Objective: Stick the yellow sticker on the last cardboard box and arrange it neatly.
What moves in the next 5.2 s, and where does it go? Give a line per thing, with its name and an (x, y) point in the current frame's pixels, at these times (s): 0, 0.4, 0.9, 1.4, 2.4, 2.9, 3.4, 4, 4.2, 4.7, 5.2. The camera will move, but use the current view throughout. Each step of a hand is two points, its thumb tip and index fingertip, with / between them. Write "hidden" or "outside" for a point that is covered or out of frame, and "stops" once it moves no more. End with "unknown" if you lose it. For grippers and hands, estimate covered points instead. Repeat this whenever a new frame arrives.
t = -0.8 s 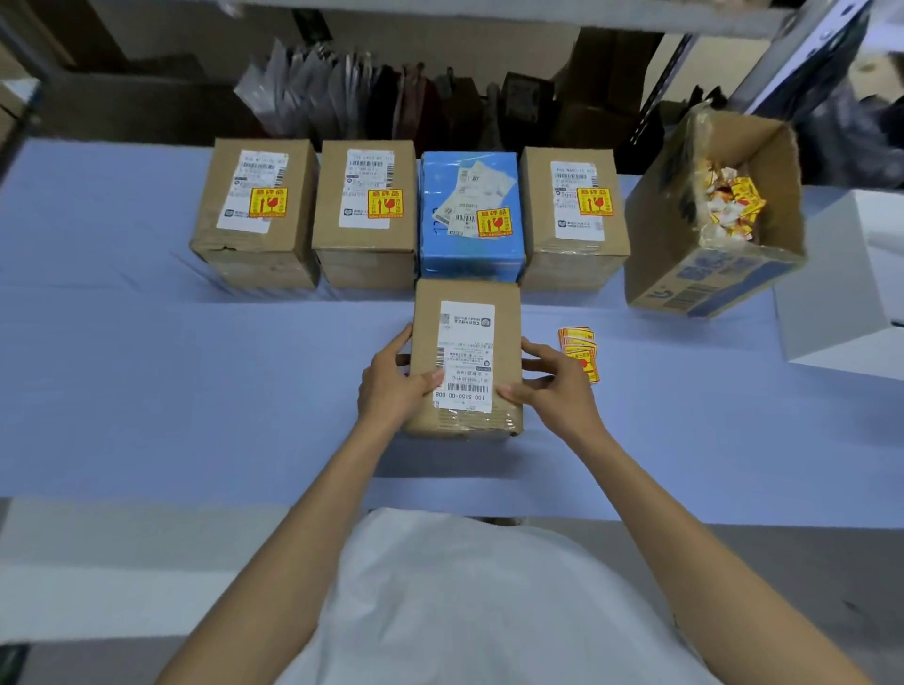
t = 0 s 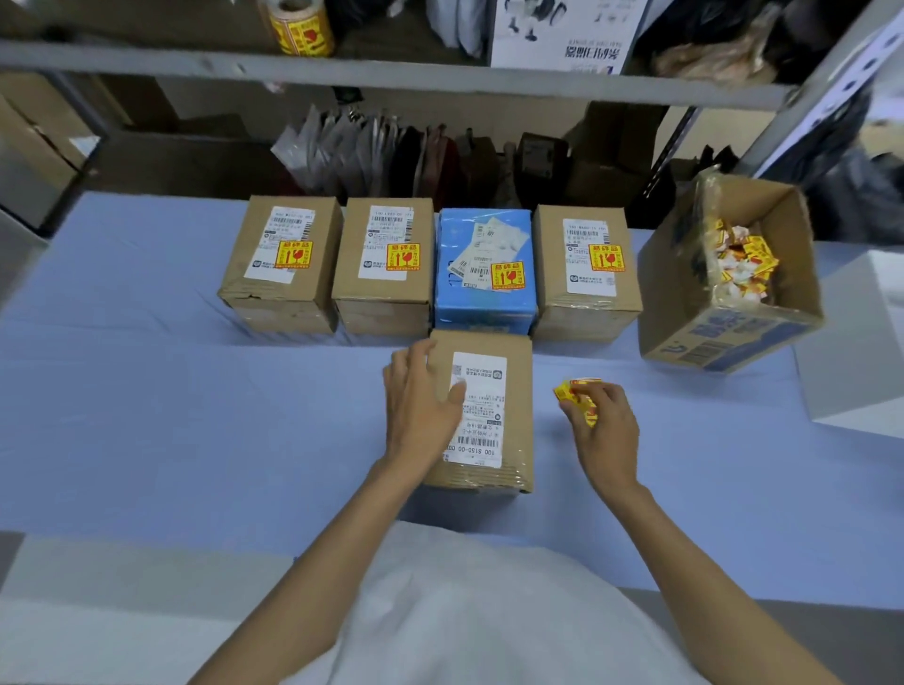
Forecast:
yellow fragile sticker: (576, 397) (489, 372) (484, 371) (501, 371) (509, 375) (524, 373) (507, 373) (498, 380) (496, 377) (496, 368) (516, 359)
left hand: (462, 381)/(437, 340) (492, 365)/(486, 368) (476, 364)/(471, 358) (494, 360)/(487, 355) (484, 364)/(486, 369) (493, 375)/(496, 383) (496, 373)/(501, 380) (493, 372)/(497, 376) (499, 359)/(495, 380) (512, 357)/(487, 367) (455, 360)/(451, 350)
right hand: (565, 399)/(574, 393) (490, 389)/(511, 347) (495, 378)/(496, 375) (498, 362)/(496, 355) (510, 367)/(522, 344) (524, 363)/(534, 338) (521, 362)/(536, 343) (511, 364)/(503, 368) (503, 364)/(497, 371) (506, 365)/(500, 367) (550, 352)/(542, 354)

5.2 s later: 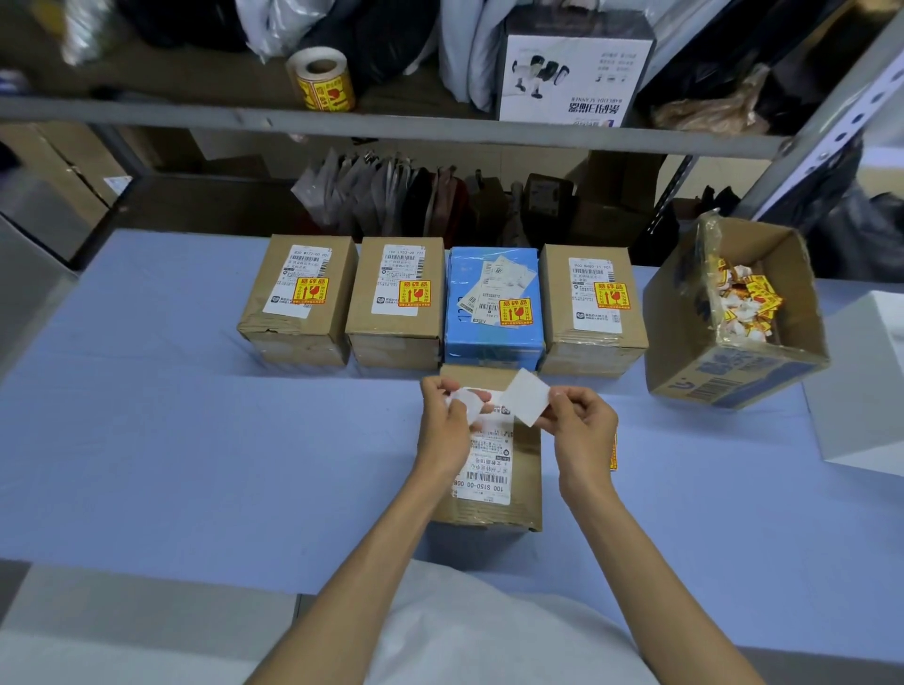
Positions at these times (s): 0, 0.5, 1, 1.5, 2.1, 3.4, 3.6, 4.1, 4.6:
yellow fragile sticker: (525, 397) (515, 398) (514, 413) (515, 401) (510, 431) (509, 447) (514, 450) (514, 446) (507, 449)
left hand: (465, 396)/(461, 387) (474, 409)/(482, 373) (527, 421)/(511, 408) (504, 400)/(499, 402) (494, 426)/(489, 430) (501, 442)/(482, 443) (510, 450)/(503, 439) (525, 453)/(505, 439) (498, 439)/(486, 431)
right hand: (558, 390)/(551, 391) (542, 388)/(536, 388) (534, 404)/(528, 405) (548, 403)/(540, 395) (527, 426)/(529, 426) (524, 440)/(545, 431) (528, 444)/(533, 435) (501, 451)/(512, 432) (514, 444)/(523, 429)

